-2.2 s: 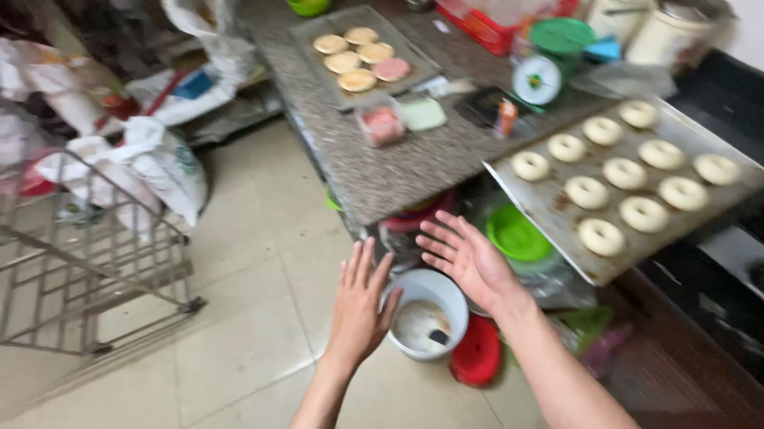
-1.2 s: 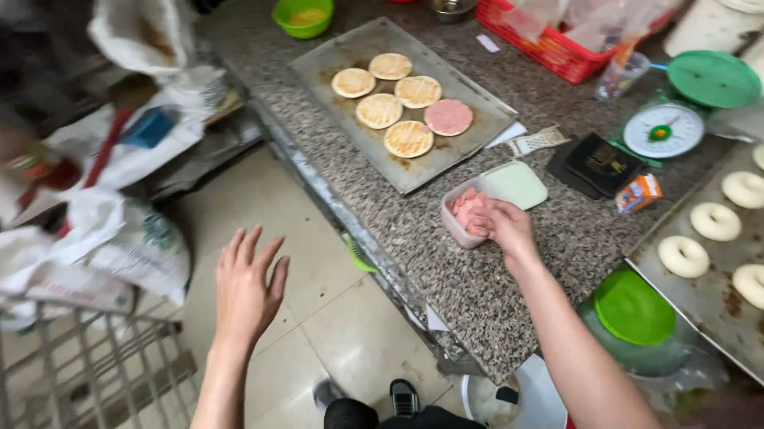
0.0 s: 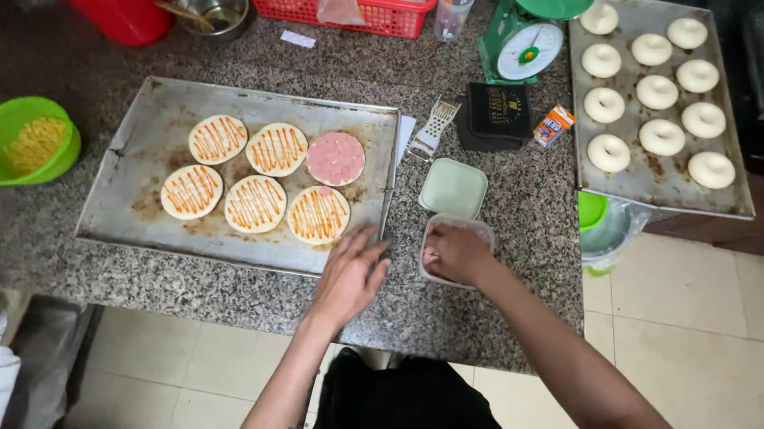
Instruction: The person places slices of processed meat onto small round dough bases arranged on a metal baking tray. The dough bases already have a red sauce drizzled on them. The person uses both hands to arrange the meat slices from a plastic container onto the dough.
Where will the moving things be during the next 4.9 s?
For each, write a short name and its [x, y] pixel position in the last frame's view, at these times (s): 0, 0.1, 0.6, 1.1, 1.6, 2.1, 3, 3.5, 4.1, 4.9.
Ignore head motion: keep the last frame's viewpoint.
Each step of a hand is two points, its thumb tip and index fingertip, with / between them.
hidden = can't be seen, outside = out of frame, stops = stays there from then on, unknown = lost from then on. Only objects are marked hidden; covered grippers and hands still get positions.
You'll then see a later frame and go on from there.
handful of pink meat slices: hidden hidden [460, 237] [331, 230] [300, 225] [320, 223] [354, 229] [337, 239] [335, 243] [354, 222]
left hand: [389, 262]/[391, 244] [399, 262]/[400, 243] [393, 248]/[400, 231] [312, 217]/[319, 208] [274, 200]/[279, 196] [299, 210]/[300, 203] [319, 199]/[315, 203] [317, 202]/[310, 203] [323, 212]/[323, 208] [313, 208]/[308, 213]
right hand: [430, 270]/[430, 252] [426, 268]/[431, 254] [453, 239]/[444, 224] [333, 222]/[329, 223] [302, 203]/[298, 211] [319, 211]/[319, 217] [359, 209]/[345, 216] [337, 225]/[327, 229] [332, 233]/[321, 237] [354, 214]/[348, 212]

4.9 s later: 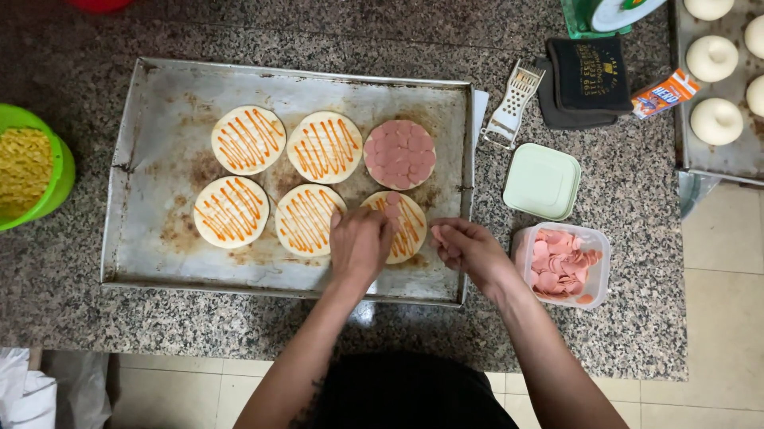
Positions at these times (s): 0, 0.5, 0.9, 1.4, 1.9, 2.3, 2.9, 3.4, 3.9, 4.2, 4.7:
handful of pink meat slices: [441, 237] [441, 237] [438, 242] [429, 245] [414, 243] [420, 243] [423, 243] [418, 246] [435, 242] [440, 236] [423, 246]
round pink meat slice: hidden hidden hidden hidden hidden hidden hidden hidden [361, 241] [390, 238] [388, 238]
left hand: [391, 225]/[383, 229] [392, 226]/[384, 232] [392, 225]/[381, 231] [426, 246]/[423, 236] [403, 226]/[395, 222] [404, 230]/[407, 224] [407, 235]/[407, 228] [410, 239]/[409, 233] [377, 236]/[371, 245] [390, 239]/[383, 244] [398, 241]/[388, 247]
right hand: [440, 229]/[429, 225] [439, 221]/[428, 225] [439, 217]/[432, 226] [430, 213]/[419, 218] [412, 228]/[407, 225] [419, 223]/[405, 229] [417, 218]/[414, 241] [409, 228]/[413, 240] [439, 226]/[436, 227] [436, 230]/[436, 228] [425, 240]/[418, 236]

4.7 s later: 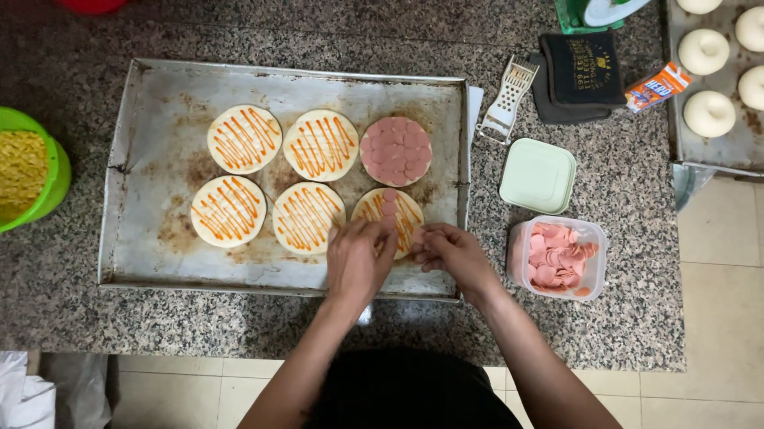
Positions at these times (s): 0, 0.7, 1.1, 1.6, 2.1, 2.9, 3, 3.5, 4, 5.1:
handful of pink meat slices: [421, 242] [438, 244] [430, 243] [416, 241] [408, 230] [408, 220] [422, 215] [432, 220] [427, 221] [410, 220]
round pink meat slice: hidden hidden hidden hidden hidden hidden [361, 207] [376, 195] stops
left hand: [397, 237]/[386, 243] [395, 254]/[389, 253] [387, 252]/[380, 255] [397, 242]/[387, 241] [405, 232]/[399, 227] [394, 223]/[389, 225] [366, 210]/[365, 213] [379, 194]/[370, 195] [377, 193]/[366, 193] [401, 209]/[398, 209]
right hand: [424, 236]/[416, 233] [438, 228]/[424, 230] [436, 229]/[429, 227] [423, 226]/[428, 224] [419, 214]/[412, 206] [428, 201]/[413, 200] [442, 199]/[428, 198] [436, 210]/[430, 200] [432, 209]/[427, 206] [412, 209]/[407, 204]

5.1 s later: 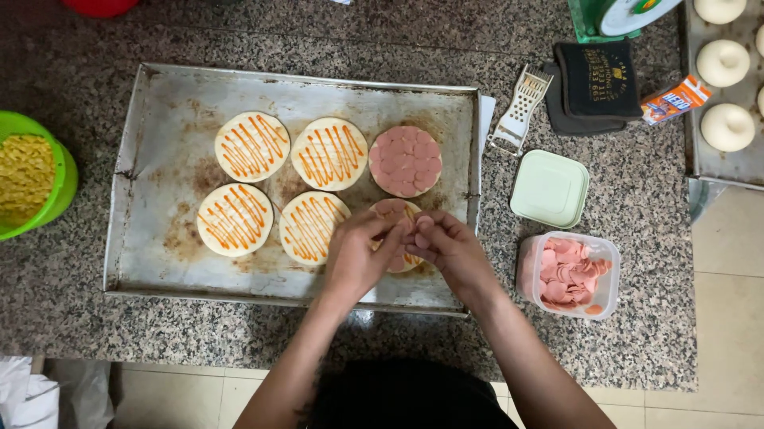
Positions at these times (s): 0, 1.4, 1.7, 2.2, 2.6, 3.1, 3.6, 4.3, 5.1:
handful of pink meat slices: [418, 235] [421, 240] [414, 241] [409, 249] [407, 247] [403, 247] [394, 247] [408, 245] [402, 248]
left hand: [410, 226]/[406, 226] [373, 214]/[362, 219] [375, 213]/[362, 219] [355, 230]/[352, 234] [366, 231]/[361, 232] [366, 228]/[357, 232] [382, 249]/[379, 249] [354, 239]/[351, 241] [378, 249]/[372, 257]
right hand: [419, 223]/[414, 218] [427, 229]/[415, 228] [419, 231]/[410, 227] [405, 244]/[397, 234] [409, 247]/[401, 232] [403, 249]/[399, 238] [398, 251]/[393, 243] [411, 246]/[406, 238] [404, 251]/[401, 242]

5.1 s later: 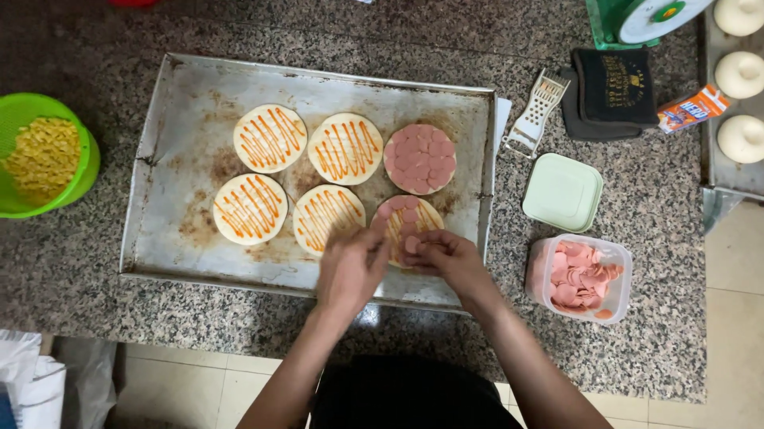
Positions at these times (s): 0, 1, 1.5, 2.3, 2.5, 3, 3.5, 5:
handful of pink meat slices: [413, 244] [426, 249] [434, 247] hidden hidden hidden hidden hidden
handful of pink meat slices: hidden hidden hidden hidden hidden [617, 273] [541, 273] [445, 255]
left hand: [391, 243]/[385, 251] [386, 250]/[380, 254] [383, 249]/[373, 254] [506, 291]/[496, 291] [521, 309]/[512, 308] [534, 310]/[523, 306] [552, 293]/[552, 273] [376, 255]/[372, 260]
right hand: [415, 247]/[413, 239] [431, 238]/[424, 234] [439, 235]/[431, 232] [606, 295]/[597, 289] [594, 288]/[592, 283] [620, 265]/[607, 257] [556, 263]/[549, 258] [448, 238]/[440, 243]

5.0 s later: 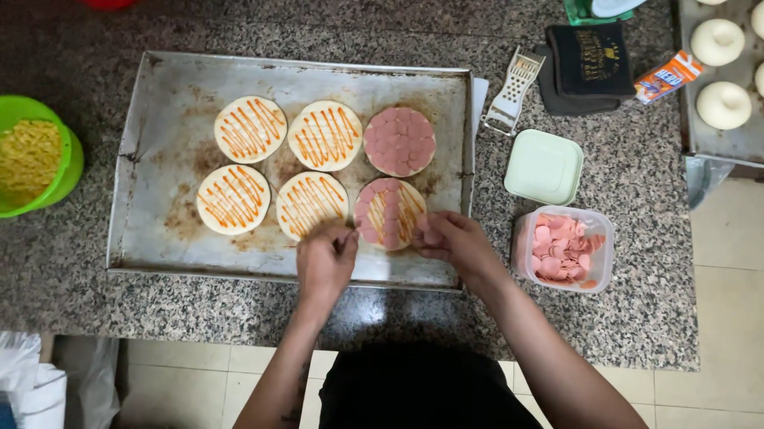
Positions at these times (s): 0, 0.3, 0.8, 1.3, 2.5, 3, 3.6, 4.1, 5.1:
handful of pink meat slices: [426, 232] [430, 233] [426, 236] [407, 233] [411, 216] [408, 220] [418, 214] [414, 212] [411, 227]
left hand: [357, 236]/[353, 240] [381, 243]/[378, 248] [377, 242]/[369, 248] [396, 225]/[394, 213] [380, 204]/[373, 205] [391, 214]/[389, 211] [376, 208]/[370, 208] [376, 209]/[366, 204] [406, 217]/[403, 213]
right hand: [428, 215]/[421, 222] [433, 219]/[422, 226] [431, 220]/[421, 228] [409, 210]/[398, 223] [417, 211]/[411, 201] [413, 215]/[406, 203] [418, 211]/[415, 208] [414, 213]/[415, 207] [411, 209]/[409, 214]

